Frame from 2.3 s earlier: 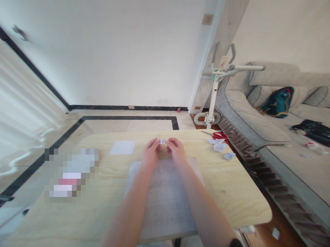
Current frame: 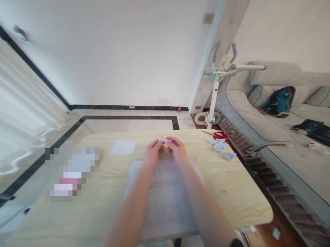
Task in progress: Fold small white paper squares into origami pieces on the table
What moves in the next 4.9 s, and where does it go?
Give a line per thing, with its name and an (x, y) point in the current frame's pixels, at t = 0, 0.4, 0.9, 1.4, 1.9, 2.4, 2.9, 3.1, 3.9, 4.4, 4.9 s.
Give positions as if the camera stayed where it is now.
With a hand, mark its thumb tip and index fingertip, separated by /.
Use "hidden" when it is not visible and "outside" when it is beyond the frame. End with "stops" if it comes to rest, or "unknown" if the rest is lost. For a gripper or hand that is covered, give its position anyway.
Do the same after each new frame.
left hand: (163, 141)/(164, 141) (163, 141)/(165, 140) (163, 141)/(165, 141) (165, 142)/(166, 144) (164, 142)/(164, 146) (163, 141)/(163, 147) (162, 142)/(162, 147) (163, 142)/(164, 149) (164, 144)/(164, 152) stops
right hand: (168, 142)/(167, 139) (168, 141)/(168, 139) (166, 142)/(165, 140) (167, 142)/(166, 141) (166, 142)/(165, 142) (167, 142)/(166, 144) (165, 143)/(165, 149) (166, 143)/(167, 150) stops

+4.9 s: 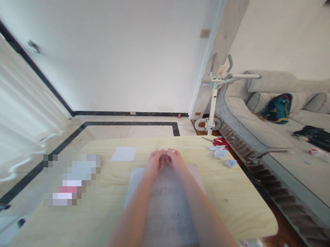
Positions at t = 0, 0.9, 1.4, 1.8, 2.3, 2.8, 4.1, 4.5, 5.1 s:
right hand: (166, 153)/(168, 159) (167, 150)/(169, 158) (168, 147)/(169, 159) (170, 146)/(168, 158) (168, 147)/(167, 158) (165, 152)/(167, 158) (166, 152)/(169, 157) (166, 151)/(167, 158) (168, 150)/(171, 159)

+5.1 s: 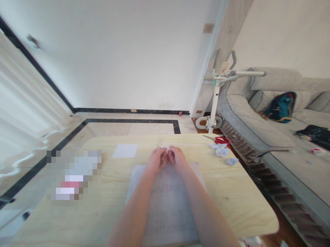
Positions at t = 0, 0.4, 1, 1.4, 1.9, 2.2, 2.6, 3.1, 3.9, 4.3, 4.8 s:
left hand: (166, 148)/(163, 157) (163, 146)/(161, 156) (161, 146)/(160, 155) (165, 147)/(161, 157) (165, 149)/(163, 158) (165, 148)/(163, 157) (164, 147)/(161, 157) (164, 146)/(163, 153) (168, 147)/(167, 147) stops
right hand: (170, 147)/(172, 157) (171, 146)/(174, 156) (171, 146)/(174, 155) (170, 146)/(172, 157) (167, 150)/(170, 155) (168, 150)/(171, 155) (168, 149)/(170, 155) (167, 149)/(167, 146) (170, 146)/(170, 149) (169, 146)/(170, 147) (168, 146)/(167, 146)

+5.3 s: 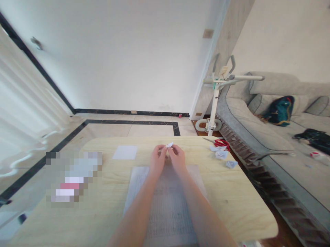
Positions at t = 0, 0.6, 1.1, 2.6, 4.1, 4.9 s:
right hand: (169, 149)/(167, 148) (171, 150)/(169, 147) (170, 148)/(171, 150) (170, 149)/(169, 148) (172, 148)/(171, 152) (172, 148)/(173, 152)

